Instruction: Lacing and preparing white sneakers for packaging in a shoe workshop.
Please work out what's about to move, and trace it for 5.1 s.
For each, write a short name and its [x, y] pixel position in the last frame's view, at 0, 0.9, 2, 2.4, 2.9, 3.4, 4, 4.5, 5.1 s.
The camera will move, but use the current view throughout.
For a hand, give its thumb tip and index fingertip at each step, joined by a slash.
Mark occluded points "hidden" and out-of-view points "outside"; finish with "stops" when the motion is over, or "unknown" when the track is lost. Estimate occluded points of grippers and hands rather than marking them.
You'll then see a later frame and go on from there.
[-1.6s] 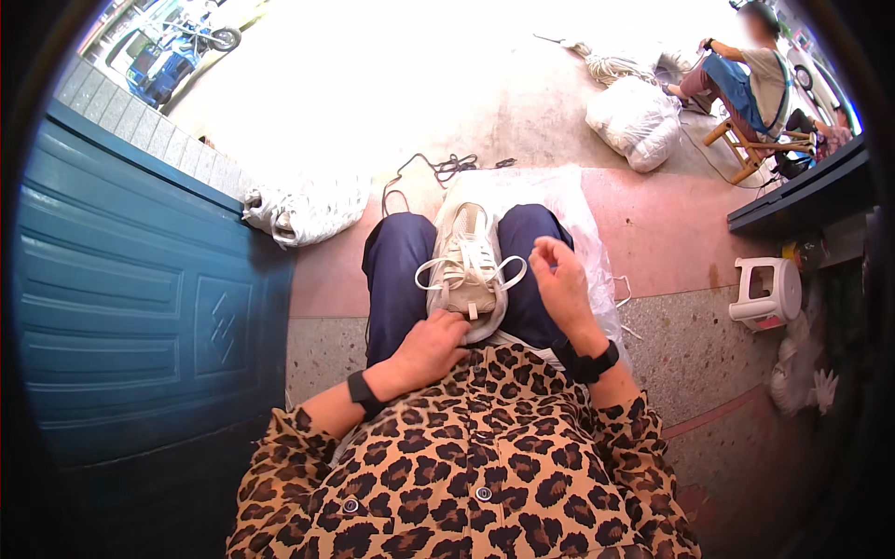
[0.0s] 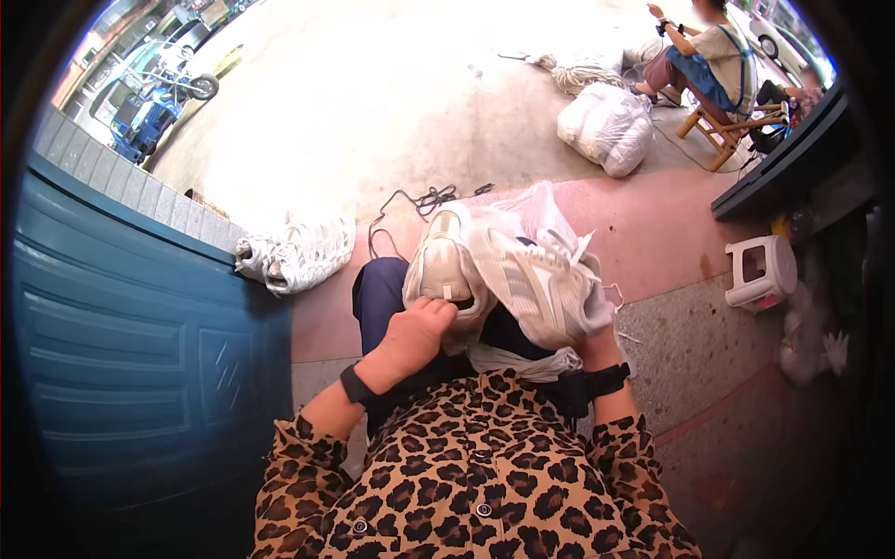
white sneaker upper with tied laces: [538, 284] [529, 334] hidden hidden hidden hidden hidden hidden hidden
white and beige sneaker upper: [446, 273] [453, 249] [459, 284] [452, 280] [449, 273] [448, 299] stops
flat white shoelace: hidden hidden hidden hidden hidden hidden [502, 351] [533, 213] [454, 304]
left hand: [440, 326]/[447, 315] [439, 205]/[445, 194] [452, 360]/[451, 337] [447, 355]/[451, 332] [439, 302]/[421, 285] [438, 334]/[424, 313] [492, 348]/[493, 342] [490, 264]/[503, 276] [459, 313]/[460, 323]
right hand: [562, 305]/[580, 268] [567, 314]/[563, 288] [503, 291]/[481, 280] [498, 297]/[506, 280] [468, 300]/[473, 270] [473, 333]/[473, 306] [514, 363]/[515, 360] [561, 220]/[561, 230] [466, 308]/[464, 307]

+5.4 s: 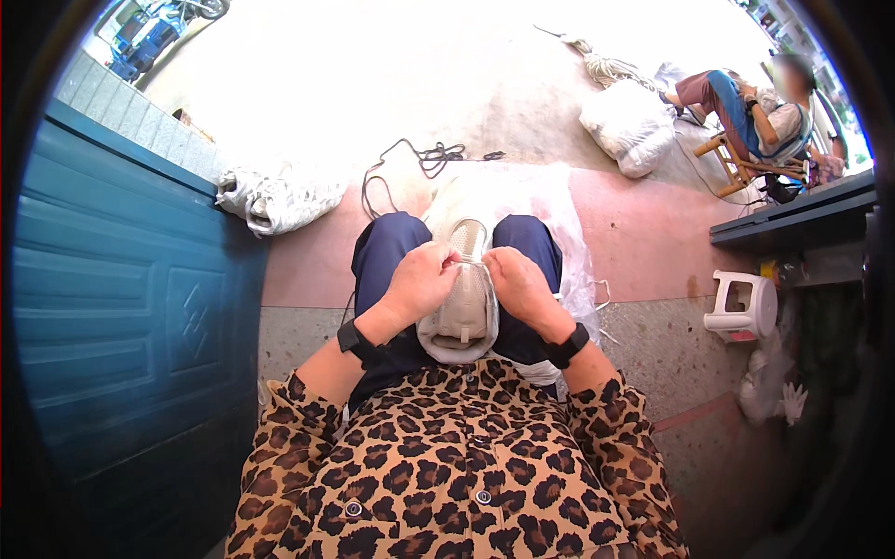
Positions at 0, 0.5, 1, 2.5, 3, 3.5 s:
white and beige sneaker upper: [463, 285] [464, 288] [464, 289] [445, 281] [445, 281] [454, 283]
flat white shoelace: [470, 263] [470, 263] [467, 262] [438, 252] [471, 267] [480, 251]
right hand: [489, 262]/[490, 263] [487, 269]/[490, 266] [482, 266]/[485, 264] [799, 420]/[802, 421] [588, 295]/[582, 290] [500, 270]/[497, 267]

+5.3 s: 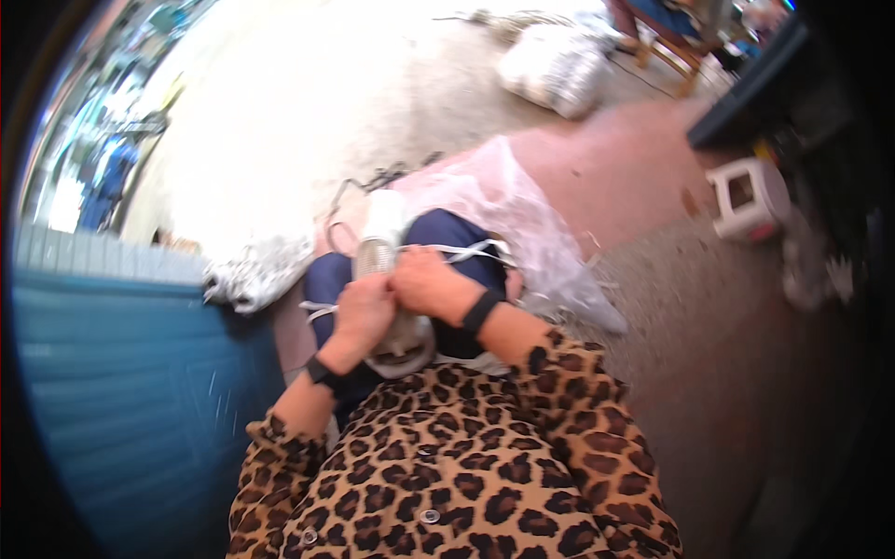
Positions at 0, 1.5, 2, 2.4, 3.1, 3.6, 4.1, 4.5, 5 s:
flat white shoelace: [396, 268] [407, 273] [412, 273] [399, 286] [370, 270] [379, 266] [378, 279] stops
left hand: [392, 287]/[387, 287] [318, 316]/[316, 292] [414, 264]/[404, 258] [407, 256]/[397, 272] [363, 283]/[362, 282] [375, 275]/[369, 279] [375, 284]/[371, 284] [376, 286]/[376, 286] [373, 302]/[376, 288]
right hand: [399, 292]/[406, 287] [778, 299]/[776, 307] [427, 278]/[442, 282] [408, 367]/[427, 361] [390, 272]/[401, 267] [391, 274]/[400, 273] [387, 290]/[390, 284] [401, 326]/[394, 315] [408, 328]/[401, 321]

